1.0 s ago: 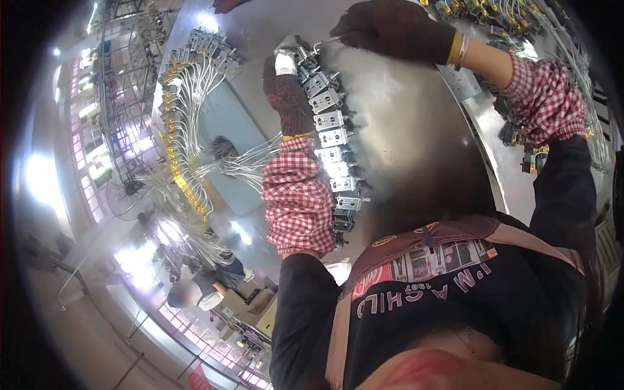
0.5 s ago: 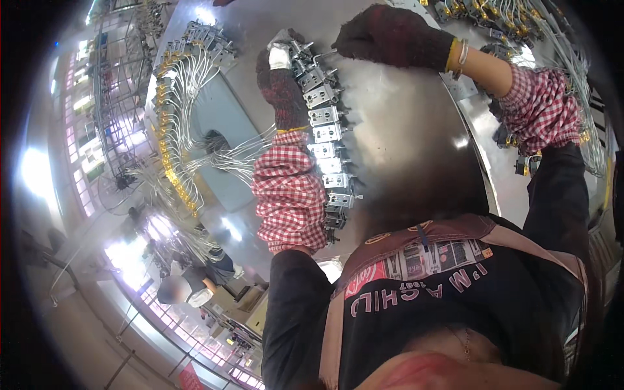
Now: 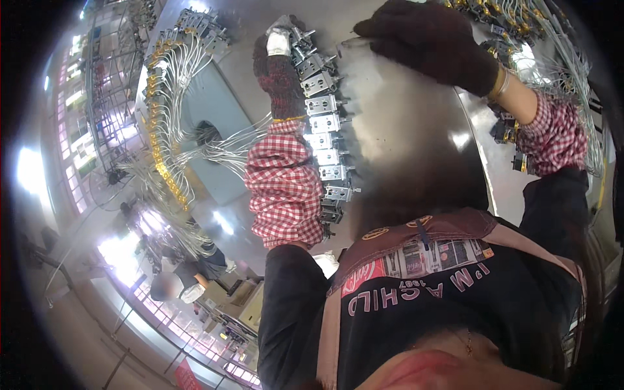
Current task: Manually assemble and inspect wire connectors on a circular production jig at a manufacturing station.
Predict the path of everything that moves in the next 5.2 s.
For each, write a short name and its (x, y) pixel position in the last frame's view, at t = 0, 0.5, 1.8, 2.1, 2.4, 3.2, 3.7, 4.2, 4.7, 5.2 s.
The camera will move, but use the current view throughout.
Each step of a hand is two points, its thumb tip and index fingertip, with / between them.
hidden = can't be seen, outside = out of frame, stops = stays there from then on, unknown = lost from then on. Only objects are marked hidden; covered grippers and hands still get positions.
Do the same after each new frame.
small L-shaped metal tool: (351, 42) (348, 53) (367, 117) (362, 137) (364, 143) (368, 161) (367, 168) (365, 163) (373, 166) (377, 158)
left hand: (277, 29)/(281, 22) (268, 33)/(277, 21) (269, 30)/(271, 19) (268, 30)/(269, 19) (271, 30)/(271, 19) (277, 21)/(273, 12) (276, 14)/(270, 6) (278, 4)/outside (290, 119)/(276, 95) (317, 125)/(313, 107)
right hand: (376, 49)/(364, 32) (374, 58)/(365, 42) (397, 121)/(379, 105) (386, 138)/(369, 119) (387, 150)/(366, 131) (389, 175)/(373, 156) (383, 185)/(376, 169) (381, 177)/(378, 161) (388, 176)/(381, 158) (389, 171)/(386, 158)

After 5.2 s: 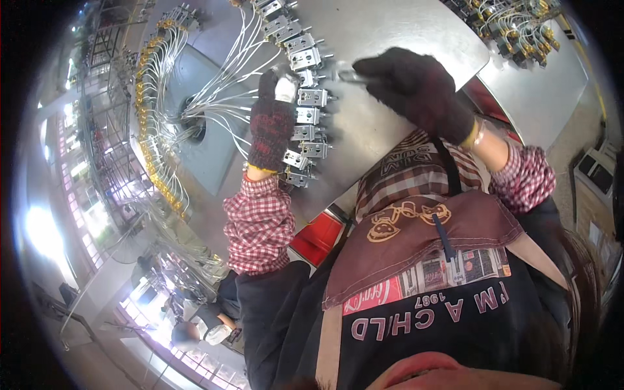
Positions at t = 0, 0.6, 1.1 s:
small L-shaped metal tool: (350, 76) (365, 67) (335, 63)
left hand: (288, 81)/(283, 71) (295, 96)/(280, 78) (295, 70)/(291, 53)
right hand: (370, 88)/(360, 74) (379, 79)/(369, 64) (361, 65)/(338, 55)

